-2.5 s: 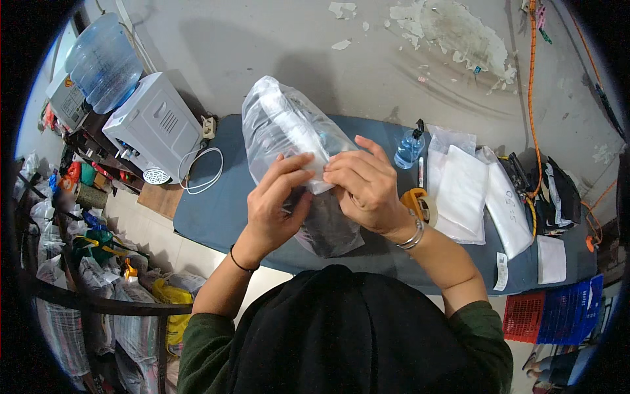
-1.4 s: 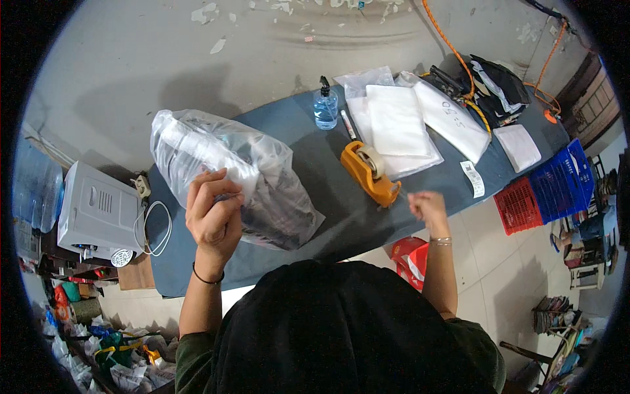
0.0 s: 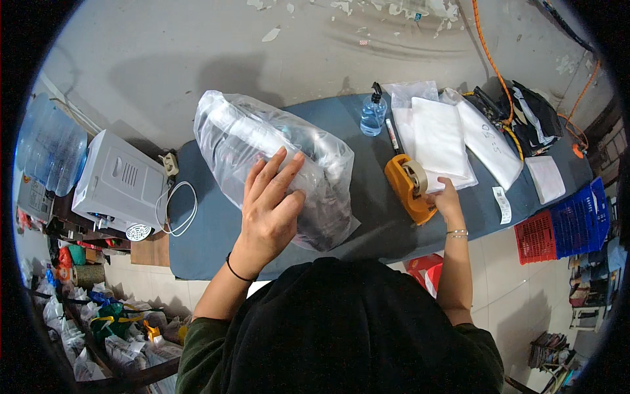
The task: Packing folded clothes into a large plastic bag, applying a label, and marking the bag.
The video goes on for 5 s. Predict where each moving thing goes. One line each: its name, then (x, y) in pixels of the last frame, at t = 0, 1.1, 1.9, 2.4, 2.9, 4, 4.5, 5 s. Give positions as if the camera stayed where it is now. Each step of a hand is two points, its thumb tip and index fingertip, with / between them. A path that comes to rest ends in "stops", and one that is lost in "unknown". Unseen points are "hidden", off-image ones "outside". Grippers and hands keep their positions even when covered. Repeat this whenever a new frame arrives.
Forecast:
large translucent plastic bag of folded clothes: (279, 167) (281, 161) (304, 177) (281, 154) (283, 156) (276, 163) stops
left hand: (293, 197)/(295, 199) (289, 177)/(273, 142) (250, 187)/(233, 170) (333, 180)/(267, 123) (326, 162)/(331, 141) (320, 173)/(326, 172) stops
right hand: (426, 195)/(438, 180) (320, 213)/(341, 218) (336, 152)/(332, 143) (313, 149)/(321, 111) (367, 158)/(354, 139) (365, 160)/(368, 138) (409, 176)/(419, 168) (408, 218)/(406, 223)

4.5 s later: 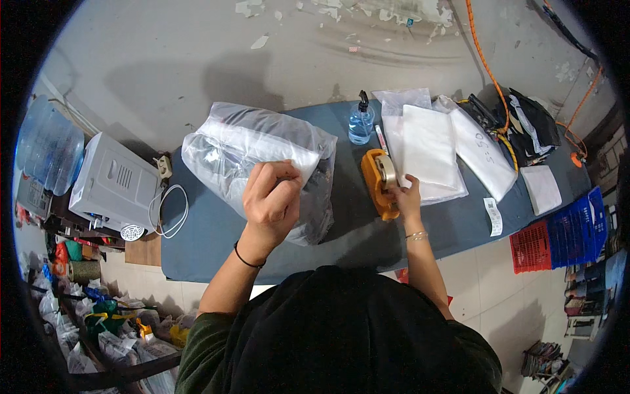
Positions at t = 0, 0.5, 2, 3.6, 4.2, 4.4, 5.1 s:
left hand: (297, 183)/(297, 187) (294, 184)/(297, 184) (270, 190)/(272, 146) (369, 217)/(375, 215) (405, 215)/(404, 211) (406, 212)/(404, 212) (203, 131)/(207, 129)
right hand: (396, 186)/(407, 178) (394, 228)/(392, 233) (391, 235)/(390, 240) (445, 255)/(448, 238) (469, 337)/(470, 338) (481, 317)/(482, 319) (349, 207)/(353, 209)

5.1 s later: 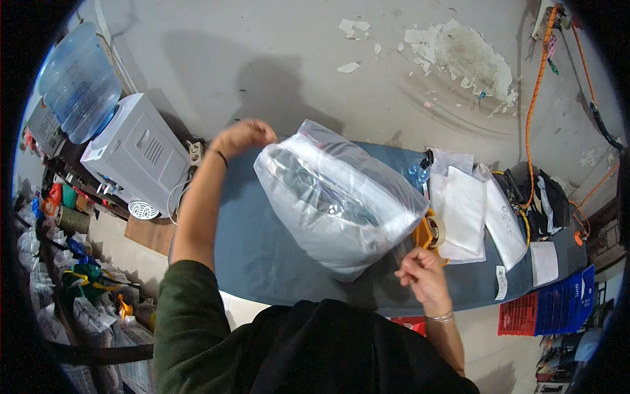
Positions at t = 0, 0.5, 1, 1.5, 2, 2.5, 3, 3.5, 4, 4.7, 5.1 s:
large translucent plastic bag of folded clothes: (340, 200) (338, 207) (308, 204) (330, 219) (337, 222) (335, 219) (325, 224) (334, 225) (352, 186) (331, 156) (322, 158)
white paper label with QR code: (501, 283) (501, 283) (501, 283) (501, 283) (501, 283) (499, 284) (497, 281) (486, 255) (478, 228) (408, 169) (405, 170)
left hand: (272, 136)/(276, 135) (277, 204)/(275, 196) (290, 237)/(293, 228) (278, 198)/(261, 199) (335, 200)/(326, 175) (320, 277)/(299, 244) (297, 293)/(301, 281) (325, 278)/(332, 281) (324, 168)/(334, 153) (348, 160)/(356, 155) (372, 176)/(377, 139)
right hand: (408, 259)/(411, 261) (379, 258)/(381, 249) (367, 225)/(366, 192) (369, 208)/(380, 199) (348, 218)/(361, 195) (503, 280)/(512, 280) (498, 280)/(499, 279) (478, 260)/(487, 248) (460, 235)/(463, 218) (394, 195)/(391, 179) (388, 193)/(388, 181)

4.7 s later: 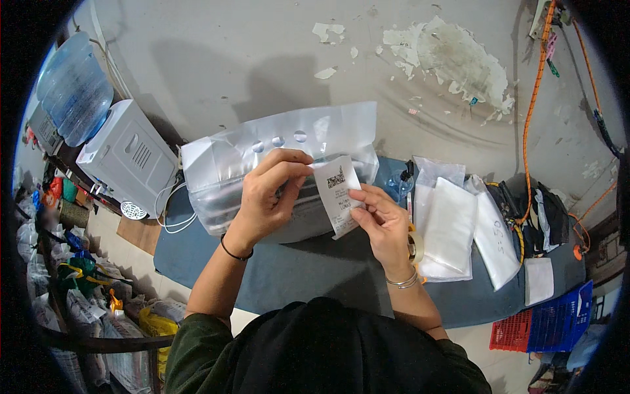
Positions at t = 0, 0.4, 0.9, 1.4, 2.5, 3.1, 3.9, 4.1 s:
large translucent plastic bag of folded clothes: (279, 172) (275, 173) (284, 170) (283, 167) (284, 171) (287, 192) (272, 209) (269, 208)
white paper label with QR code: (340, 194) (354, 191) (364, 180) (357, 180) (339, 171) (343, 199) hidden hidden
white permanent marker: (409, 205) (409, 205) (409, 205) (409, 205) (409, 205) (396, 194) (357, 164) (335, 165)
left hand: (299, 176)/(304, 171) (332, 191)/(337, 151) (329, 184)/(340, 133) (329, 180)/(340, 129) (234, 146)/(243, 140) (273, 242)/(290, 222) (289, 224)/(249, 180) (276, 227)/(251, 188)
right hand: (353, 213)/(351, 195) (350, 209)/(352, 196) (419, 265)/(423, 265) (405, 293)/(403, 293) (323, 210)/(329, 220) (404, 220)/(417, 216) (339, 155)/(344, 152) (312, 171)/(316, 165)

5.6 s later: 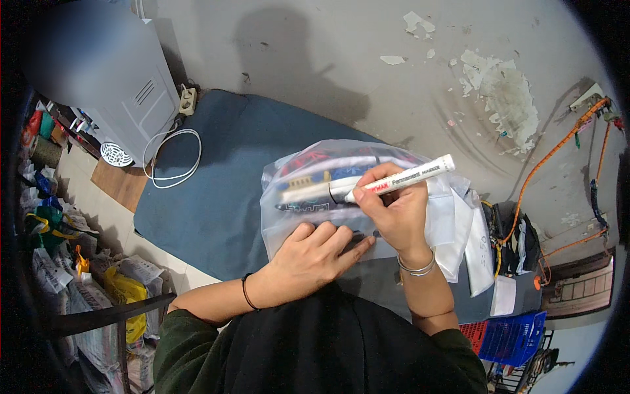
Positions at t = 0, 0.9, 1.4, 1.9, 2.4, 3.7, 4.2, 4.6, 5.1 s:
large translucent plastic bag of folded clothes: (345, 200) (347, 197) (348, 196) (349, 198) (348, 196) (361, 153) (354, 170) stops
white permanent marker: (396, 181) (416, 171) (434, 171) (445, 174) (450, 172) (482, 188) (474, 193) (473, 184) (477, 185)
left hand: (341, 255)/(365, 239) (338, 251)/(373, 236) (339, 249)/(369, 231) (337, 249)/(369, 232) (336, 246)/(369, 229) (328, 193)/(367, 166) (350, 221)/(387, 208) stops
right hand: (351, 186)/(357, 182) (371, 173)/(377, 175) (396, 173)/(398, 176) (402, 174)/(403, 176) (406, 170)/(407, 173) (442, 157)/(451, 145) (415, 178)/(419, 174) (422, 168)/(423, 168) (430, 168)/(432, 170)

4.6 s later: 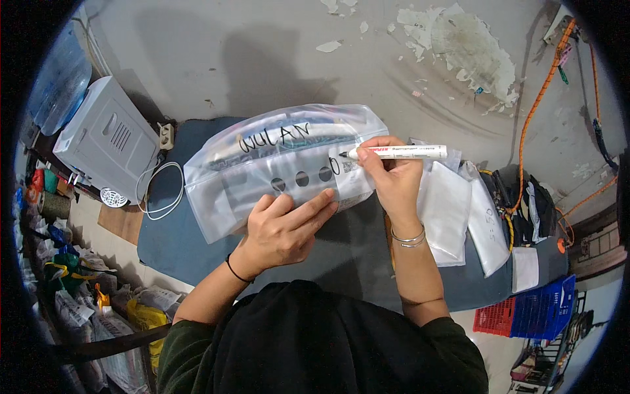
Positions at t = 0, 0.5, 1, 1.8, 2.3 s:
large translucent plastic bag of folded clothes: (287, 170) (286, 171) (287, 171) (302, 169) (298, 228)
white paper label with QR code: (350, 177) (351, 177) (352, 176) (354, 181) (342, 251)
white permanent marker: (396, 153) (407, 154) (406, 153) (338, 216) hidden
left hand: (299, 229)/(332, 204) (300, 227)/(331, 205) (303, 227)/(332, 201) (302, 239)/(260, 178) (302, 274)/(319, 274)
right hand: (360, 150)/(364, 150) (371, 147)/(374, 149) (374, 150)/(377, 154) (297, 220)/(304, 212) (392, 209)/(401, 204)

